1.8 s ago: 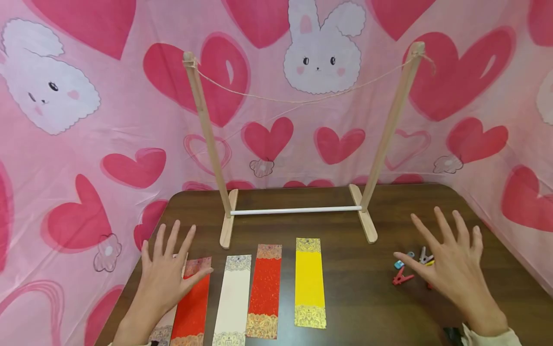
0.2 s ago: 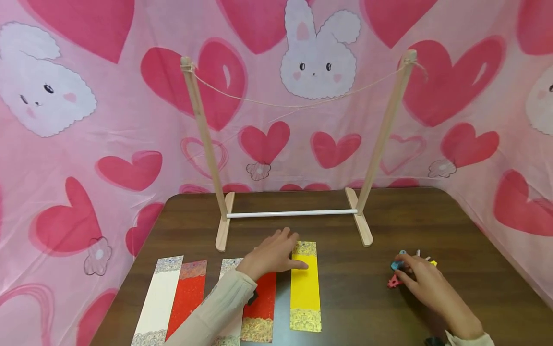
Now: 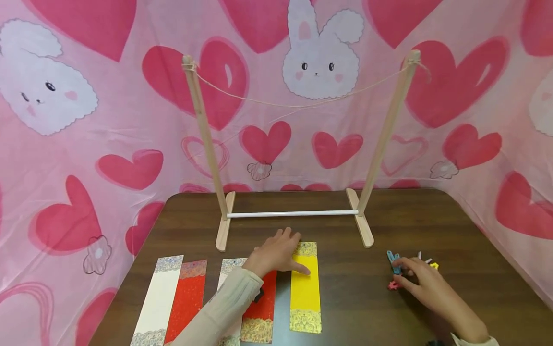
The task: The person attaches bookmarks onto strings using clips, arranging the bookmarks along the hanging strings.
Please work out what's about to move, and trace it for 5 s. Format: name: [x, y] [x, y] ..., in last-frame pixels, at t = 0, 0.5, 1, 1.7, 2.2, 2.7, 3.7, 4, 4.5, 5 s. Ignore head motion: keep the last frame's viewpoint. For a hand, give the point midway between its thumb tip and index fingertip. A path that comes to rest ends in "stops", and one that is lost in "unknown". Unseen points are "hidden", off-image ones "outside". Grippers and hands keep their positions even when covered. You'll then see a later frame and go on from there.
yellow bookmark: [305, 285] [308, 295] [312, 293] [309, 253] [277, 220] [243, 208] [237, 211] [231, 206] [214, 203] [202, 193]
red clip: [394, 284] [394, 284] [398, 285] [392, 277] [391, 276] [389, 277] [371, 250] [354, 230] [339, 212] [329, 192]
left hand: [305, 259] [301, 265] [308, 256] [306, 224] [265, 193] [228, 181] [230, 180] [225, 175] [212, 170] [200, 161]
right hand: [395, 275] [391, 275] [395, 286] [395, 283] [395, 283] [393, 285] [376, 252] [364, 235] [350, 215] [340, 194]

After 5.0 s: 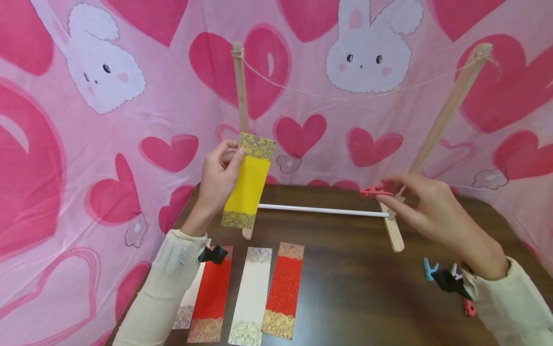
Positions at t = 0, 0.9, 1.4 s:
yellow bookmark: [248, 183] [245, 162] [235, 137]
red clip: [375, 192] [356, 146] [336, 110]
left hand: [243, 151] [239, 127] [226, 101]
right hand: [384, 195] [365, 148] [343, 105]

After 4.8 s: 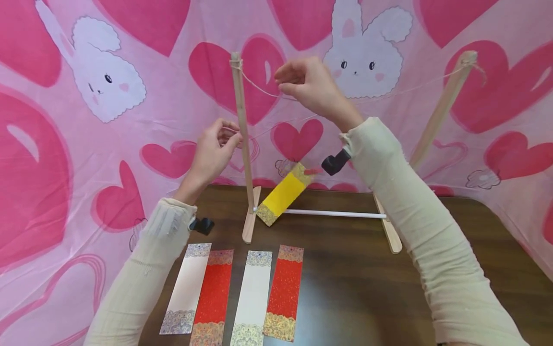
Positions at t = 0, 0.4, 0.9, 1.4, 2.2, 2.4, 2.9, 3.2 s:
yellow bookmark: [284, 194] [284, 194] [296, 201] [300, 195] [282, 219] [275, 212] [247, 170] [230, 139]
red clip: [311, 172] [311, 172] [323, 189] [336, 185] [314, 184] [304, 176] [287, 104] [263, 77]
left hand: [239, 132] [261, 166] [287, 212] [287, 205] [280, 218] [274, 211] [245, 169] [233, 140]
right hand: [277, 79] [294, 95] [330, 142] [340, 173] [313, 179] [306, 171] [296, 98] [277, 71]

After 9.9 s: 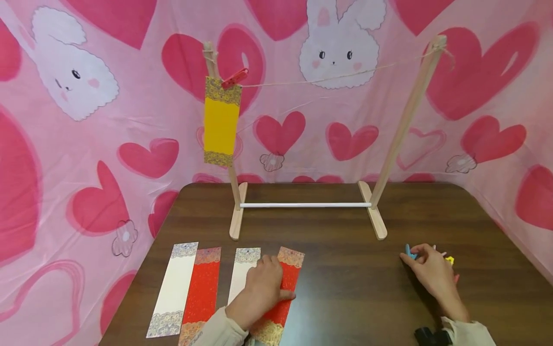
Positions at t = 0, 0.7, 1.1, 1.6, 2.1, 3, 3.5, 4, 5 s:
red bookmark: [278, 295] [282, 297] [284, 296] [278, 257] [273, 234] [263, 197] [263, 172] [267, 157] [264, 148]
blue clip: [410, 254] [411, 254] [410, 254] [412, 260] [413, 248] [384, 197] [357, 154] [306, 108] [270, 92]
left hand: [283, 287] [285, 298] [288, 287] [278, 251] [269, 229] [257, 192] [256, 168] [261, 152] [258, 142]
right hand: [410, 256] [410, 257] [411, 257] [415, 255] [414, 239] [386, 197] [360, 158] [307, 99] [266, 76]

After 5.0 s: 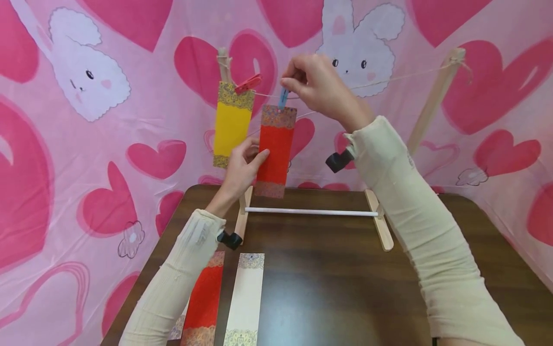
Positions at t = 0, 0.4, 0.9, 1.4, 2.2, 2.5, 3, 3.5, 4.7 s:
white bookmark: [246, 301] [246, 301] [246, 301] [246, 301] [246, 301] [246, 301] [246, 301] [243, 300] [236, 308]
left hand: [269, 148] [267, 149] [258, 160] [254, 181] [244, 221] [243, 234] [238, 250] [247, 265] [259, 292]
right hand: [281, 82] [275, 92] [288, 92] [305, 120] [348, 181] [365, 208] [421, 255] [444, 280] [440, 281]

